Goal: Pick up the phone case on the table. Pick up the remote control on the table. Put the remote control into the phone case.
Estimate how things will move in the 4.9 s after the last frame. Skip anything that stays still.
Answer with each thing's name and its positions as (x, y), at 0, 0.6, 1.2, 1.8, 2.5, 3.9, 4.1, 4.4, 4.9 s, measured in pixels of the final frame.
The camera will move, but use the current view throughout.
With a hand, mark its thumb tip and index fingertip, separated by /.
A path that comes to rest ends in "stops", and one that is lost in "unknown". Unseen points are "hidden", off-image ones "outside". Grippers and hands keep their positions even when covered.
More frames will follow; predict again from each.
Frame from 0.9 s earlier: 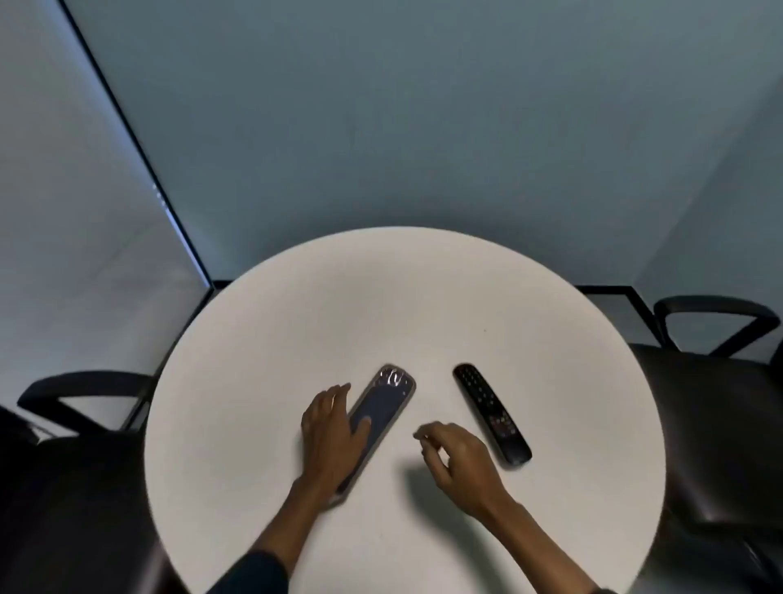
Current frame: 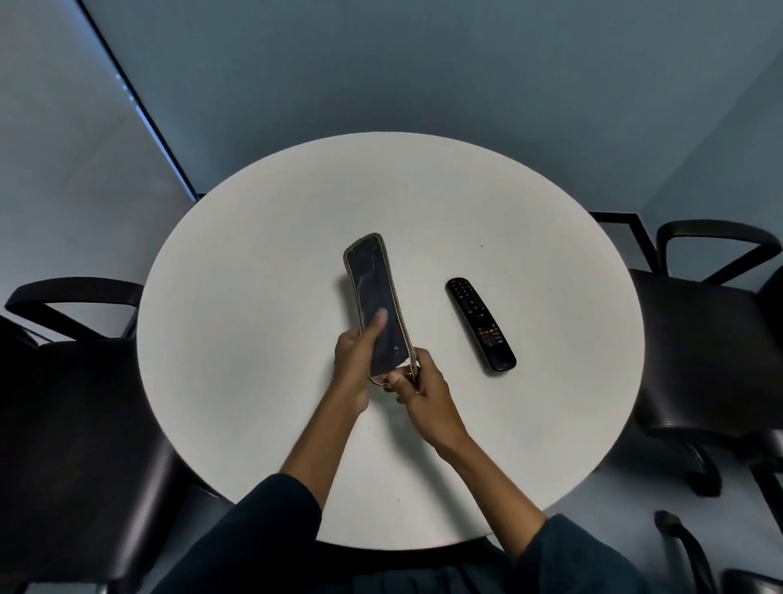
clear and navy case: (378, 309) (396, 331) (406, 338) (368, 316) (351, 291) (367, 289) (376, 289) (404, 299) (391, 301)
black remote control: (481, 325) (481, 325) (481, 325) (464, 314) (438, 349) (403, 332) (400, 321) (406, 300) (392, 299)
left hand: (383, 309)/(394, 320) (418, 326)/(425, 338) (431, 354)/(415, 348) (361, 287)/(381, 304) (332, 261)/(368, 277) (389, 276)/(390, 283) (401, 283)/(402, 288) (428, 299)/(433, 306) (413, 290)/(416, 293)
right hand: (391, 373)/(391, 359) (418, 299)/(424, 304) (413, 274)/(430, 286) (456, 340)/(474, 329) (449, 384)/(452, 352) (417, 388)/(424, 337) (407, 383)/(426, 329) (420, 360)/(436, 317) (423, 351)/(436, 348)

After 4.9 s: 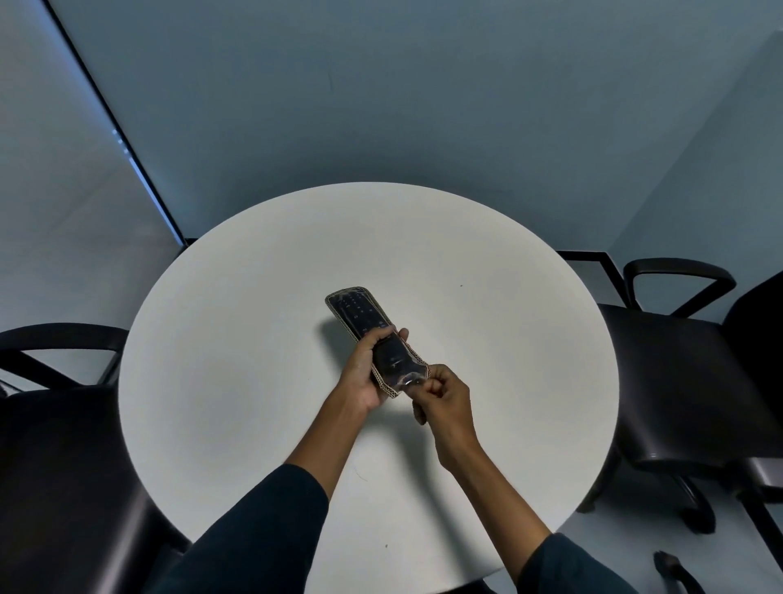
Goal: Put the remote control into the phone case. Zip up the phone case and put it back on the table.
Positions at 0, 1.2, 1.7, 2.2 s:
clear and navy case: (376, 339) (385, 319) (385, 321) (417, 358)
black remote control: (376, 338) (383, 315) (382, 313) (418, 351)
left hand: (397, 329)/(399, 332) (401, 309)/(398, 308) (405, 322)/(389, 314) (407, 339)/(412, 343)
right hand: (408, 387)/(419, 385) (415, 380)/(403, 368) (403, 374)/(395, 380) (411, 364)/(406, 371)

